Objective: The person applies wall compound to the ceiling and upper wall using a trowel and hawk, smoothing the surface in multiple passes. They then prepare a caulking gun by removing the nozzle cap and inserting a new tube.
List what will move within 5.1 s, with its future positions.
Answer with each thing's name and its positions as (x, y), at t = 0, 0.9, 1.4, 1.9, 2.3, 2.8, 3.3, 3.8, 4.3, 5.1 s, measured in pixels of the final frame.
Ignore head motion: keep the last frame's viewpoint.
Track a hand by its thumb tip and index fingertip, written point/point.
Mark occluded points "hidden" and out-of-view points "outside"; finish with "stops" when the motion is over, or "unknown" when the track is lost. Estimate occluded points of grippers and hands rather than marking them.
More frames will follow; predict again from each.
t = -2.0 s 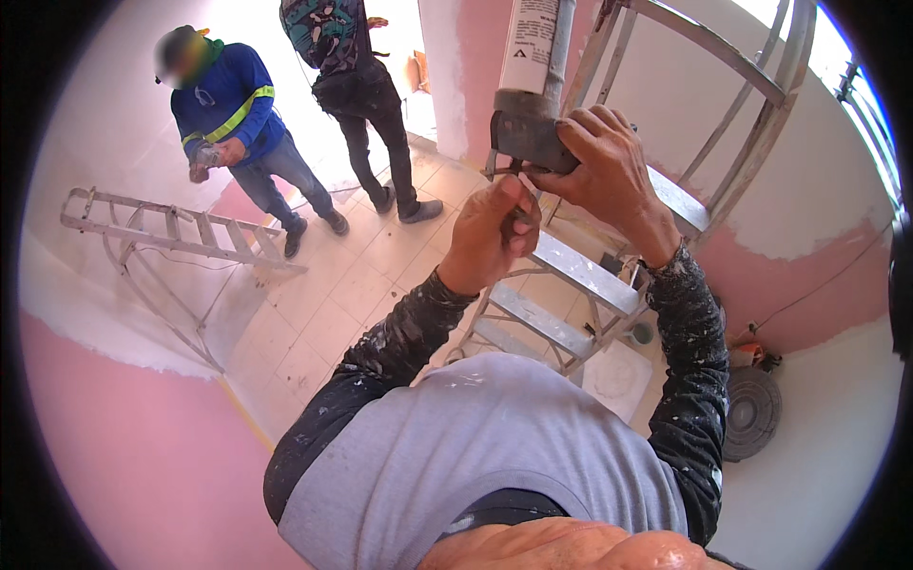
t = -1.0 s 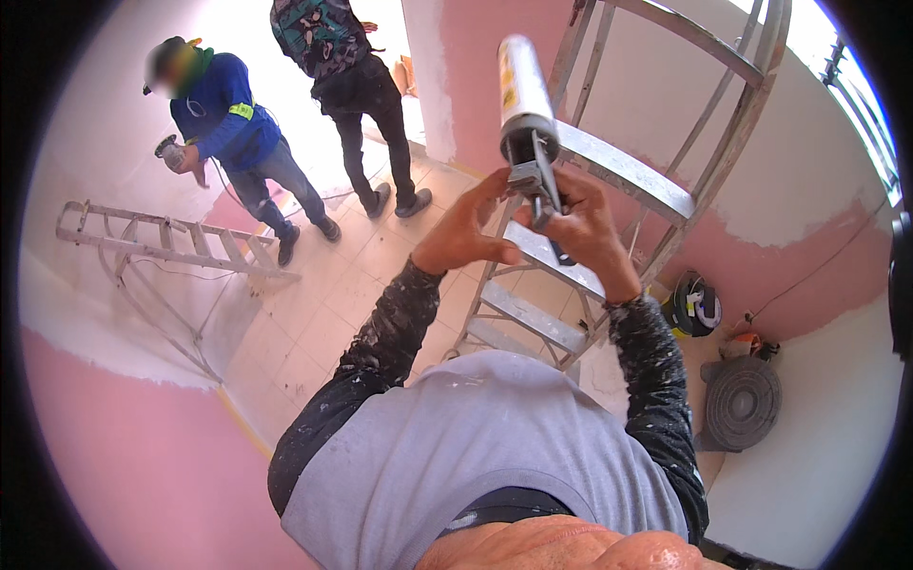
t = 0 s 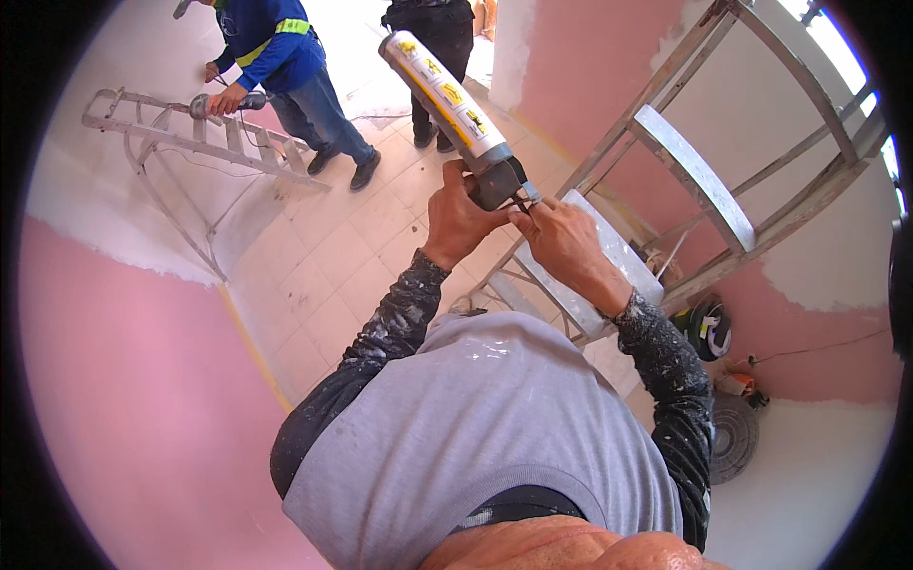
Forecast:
dark metal caulking gun: (494, 174) (526, 186) (514, 192) (530, 235) (528, 225) (488, 156) (509, 174) (531, 157) (499, 124) (532, 136)
white and yellow caulk tube: (444, 95) (508, 128) (515, 88) (578, 144) (574, 137) (465, 82) (497, 111) (523, 91) (472, 74) (514, 83)
white plastic nozzle: (506, 61) (463, 75) (522, 45) (594, 18) (511, 12) (414, 22) (448, 59) hidden hidden hidden
left hand: (517, 208)/(472, 167) (532, 218)/(512, 184) (509, 220)/(500, 159) (502, 262)/(523, 195) (507, 250)/(525, 191) (494, 193)/(475, 151) (513, 207)/(504, 179) (534, 195)/(521, 164) (520, 174)/(507, 142) (536, 169)/(525, 146)
right hand: (513, 220)/(537, 227) (555, 255)/(563, 259) (586, 183)/(580, 174) (552, 209)/(562, 167) (554, 189)/(557, 161) (507, 253)/(530, 255) (530, 274)/(553, 286) (544, 279)/(555, 307) (550, 237)/(567, 237) (571, 251)/(579, 238)

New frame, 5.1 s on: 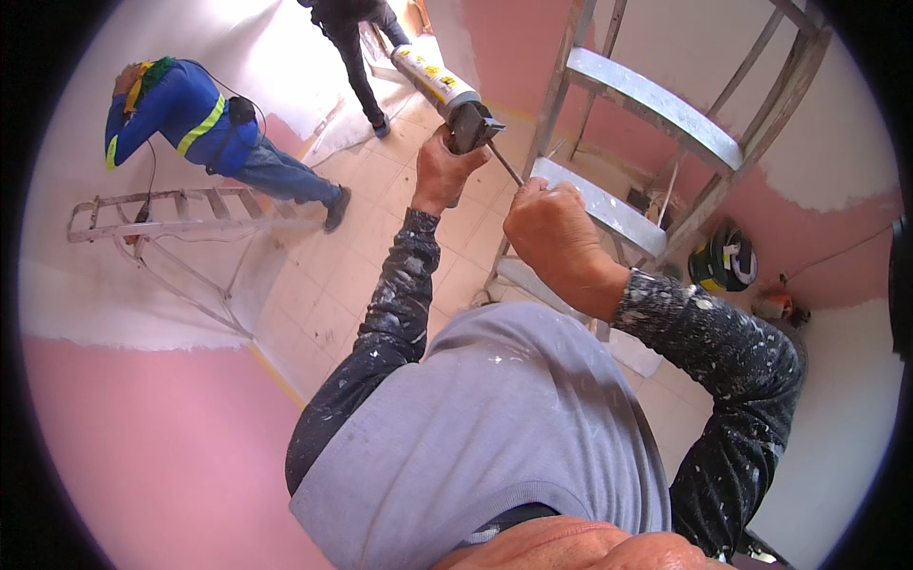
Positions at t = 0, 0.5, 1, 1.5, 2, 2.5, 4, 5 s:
dark metal caulking gun: (468, 121) (455, 114) (435, 113) (496, 170) (537, 193) (589, 228) (485, 188) (724, 172)
white and yellow caulk tube: (432, 77) (396, 44) (371, 62) (458, 119) (493, 124) (563, 171) (451, 139) (826, 109)
white plastic nozzle: hidden hidden (306, 39) (414, 84) (468, 102) (528, 128) (420, 101) hidden
left hand: (487, 151)/(471, 133) (491, 145)/(462, 112) (479, 136)/(450, 110) (516, 205)/(504, 186) (550, 227)/(535, 196) (594, 262)/(579, 234) (453, 144)/(479, 141) (603, 233)/(610, 272)
right hand: (540, 222)/(545, 207) (539, 177)/(481, 170) (528, 177)/(482, 167) (549, 268)/(539, 244) (596, 323)/(595, 282) (645, 353)/(644, 311) (508, 260)/(508, 210) (684, 198)/(720, 185)

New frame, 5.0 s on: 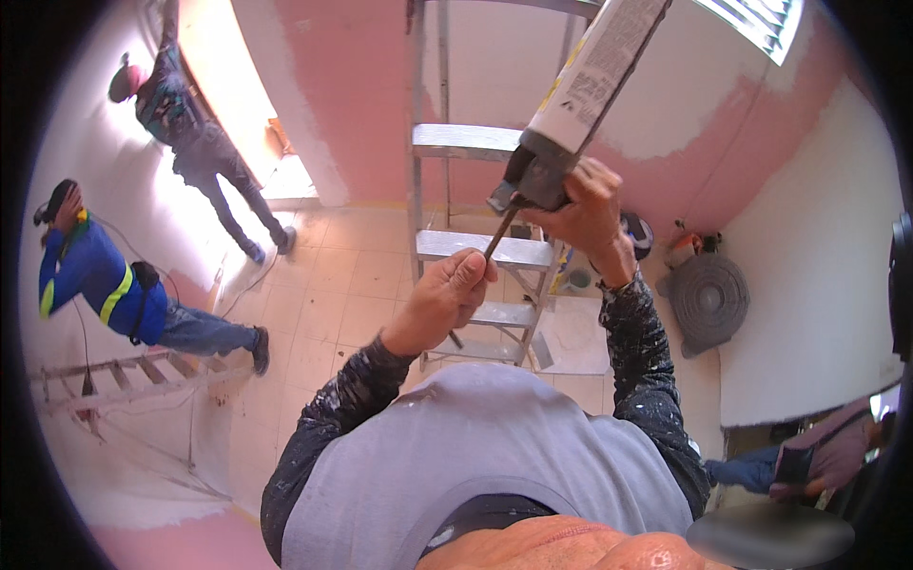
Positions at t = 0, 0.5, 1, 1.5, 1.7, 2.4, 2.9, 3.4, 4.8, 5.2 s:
dark metal caulking gun: (542, 165) (633, 133) (633, 134) (651, 137) (635, 139) (448, 189) (434, 243) (434, 239) (437, 296) (418, 314)
white and yellow caulk tube: (599, 68) (712, 96) (700, 92) (713, 100) (684, 81) (500, 103) (524, 191) (503, 176) (467, 228) (436, 250)
white plastic nozzle: hidden hidden hidden hidden hidden (568, 4) (628, 130) (581, 113) (503, 144) (455, 174)
left hand: (471, 256)/(493, 283) (476, 221)/(494, 245) (507, 256)/(499, 226) (470, 245)/(467, 275) (473, 285)/(470, 321) (461, 211)/(457, 175) (441, 259)/(445, 211) (437, 250)/(439, 204) (450, 307)/(434, 276) (437, 317)/(412, 303)
right hand: (524, 202)/(545, 176) (600, 161)/(622, 149) (606, 165)/(623, 157) (627, 165)/(645, 160) (612, 176)/(631, 161) (534, 205)/(512, 131) (489, 241)/(459, 201) (455, 248)/(446, 214) (499, 164)/(488, 163) (435, 221)/(434, 230)

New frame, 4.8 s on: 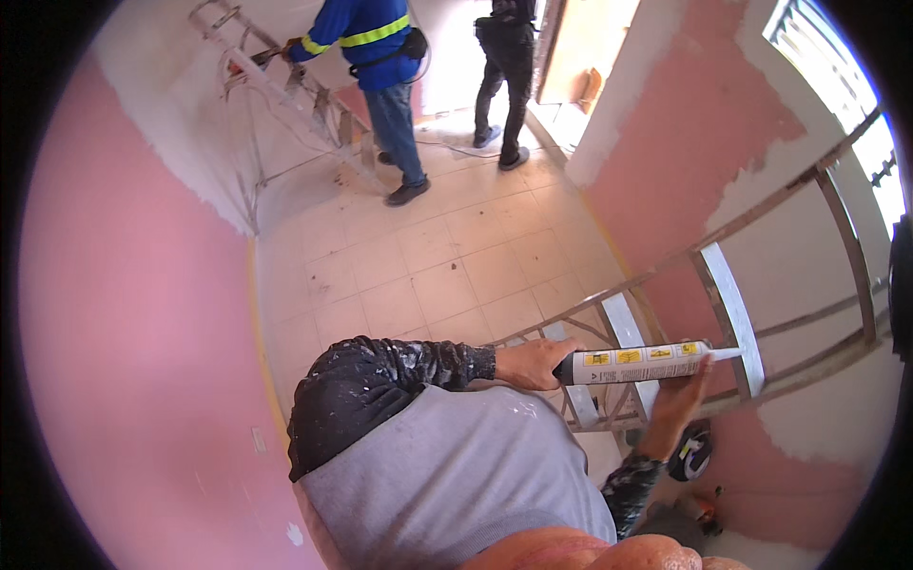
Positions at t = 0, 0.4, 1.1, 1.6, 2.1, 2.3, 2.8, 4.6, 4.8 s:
dark metal caulking gun: (566, 369) (540, 359) (517, 344) (493, 360) (496, 365) (503, 345) (514, 282) (526, 302) (572, 300)
white and yellow caulk tube: (639, 363) (605, 342) (578, 310) (544, 332) (556, 352) (563, 326) (575, 232) (608, 429) (611, 461)
white plastic nozzle: (726, 353) (679, 318) (625, 282) (591, 307) (605, 330) (610, 294) (622, 134) hidden hidden
left hand: (563, 387)/(582, 355) (548, 381)/(546, 343) (502, 362)/(538, 331) (487, 380)/(490, 352) (496, 380)/(502, 359) (508, 368)/(509, 346) (522, 311)/(509, 251) (493, 339)/(515, 271) (526, 331)/(566, 265)
right hand: (706, 359)/(702, 343) (630, 326)/(620, 325) (517, 364)/(513, 335) (506, 373)/(497, 340) (520, 390)/(512, 352) (527, 362)/(518, 340) (539, 274)/(581, 238) (581, 420)/(608, 412) (591, 451)/(616, 449)

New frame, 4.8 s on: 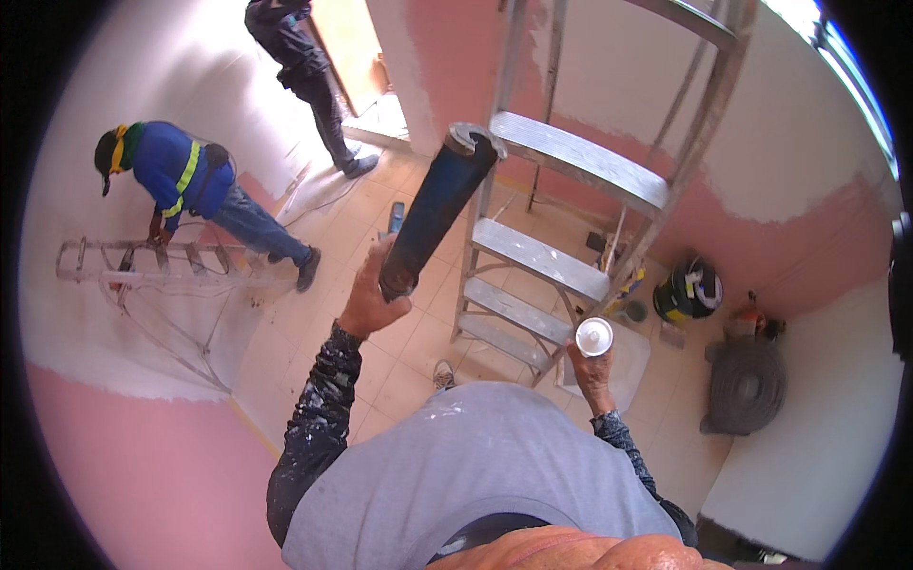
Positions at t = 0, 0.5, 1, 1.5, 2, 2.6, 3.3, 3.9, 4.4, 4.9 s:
dark metal caulking gun: (411, 254) (498, 344) (557, 258) (566, 262) (562, 261) (552, 282) stops
white and yellow caulk tube: (593, 338) (642, 451) (667, 455) (731, 454) (720, 440) (470, 397) (427, 381) (423, 372) (404, 361) (375, 372)
white plastic nozzle: hidden hidden hidden hidden hidden hidden hidden (488, 349) (434, 327) (411, 367)
left hand: (406, 298)/(394, 236) (477, 365)/(493, 330) (537, 289)/(544, 247) (544, 285)/(559, 238) (549, 284)/(555, 244) (492, 395)/(474, 390) (444, 382)/(425, 379) (439, 372)/(418, 368) (418, 365)/(392, 356) (395, 372)/(363, 368)
right hand: (570, 344)/(587, 326) (609, 440)/(641, 445) (633, 452)/(666, 451) (703, 460)/(725, 453) (686, 452)/(705, 441) (528, 416)/(522, 392) (511, 346)/(507, 335) (485, 348)/(486, 343) (438, 322)/(431, 329) (424, 370)/(412, 354)

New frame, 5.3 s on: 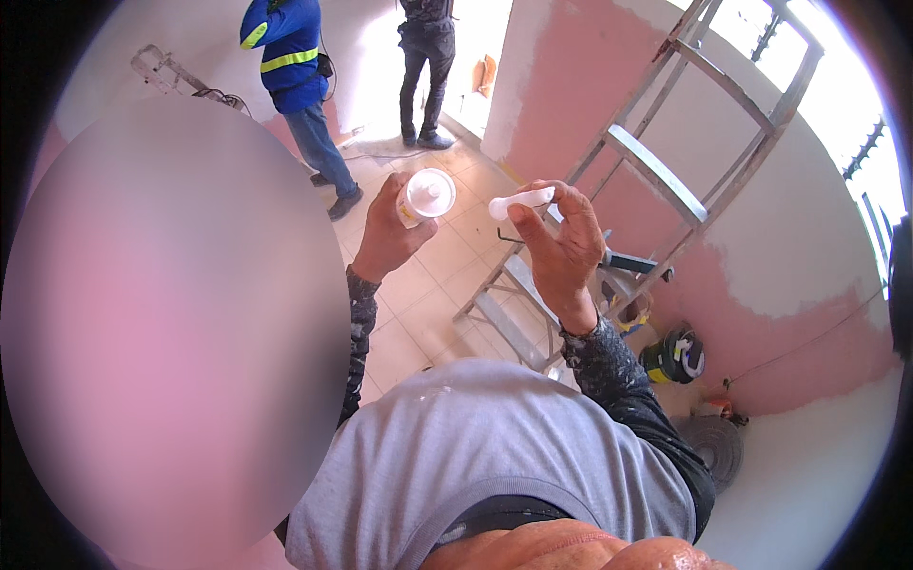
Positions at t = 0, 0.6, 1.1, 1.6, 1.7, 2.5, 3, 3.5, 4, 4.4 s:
white and yellow caulk tube: (424, 198) (426, 230) (445, 122) (418, 112) (403, 91) (367, 171) (497, 171) (565, 168) (588, 134) (596, 135)
white plastic nozzle: (522, 201) hidden hidden (523, 121) (516, 124) (556, 200) (794, 93) (673, 116) (695, 133) (688, 148)
left hand: (435, 220)/(421, 178) (441, 212)/(436, 192) (424, 186)/(424, 149) (411, 138)/(422, 75) (397, 127)/(412, 67) (375, 190)/(402, 161) (503, 209)/(506, 170) (557, 195)/(565, 164) (576, 152)/(587, 127) (576, 149)/(593, 127)
right hand: (511, 211)/(534, 191) (488, 186)/(489, 178) (470, 113)/(469, 101) (507, 144)/(528, 111) (492, 141)/(510, 111) (586, 197)/(564, 185) (796, 107)/(801, 98) (694, 109)/(684, 113) (709, 135)/(692, 122) (704, 150)/(688, 138)

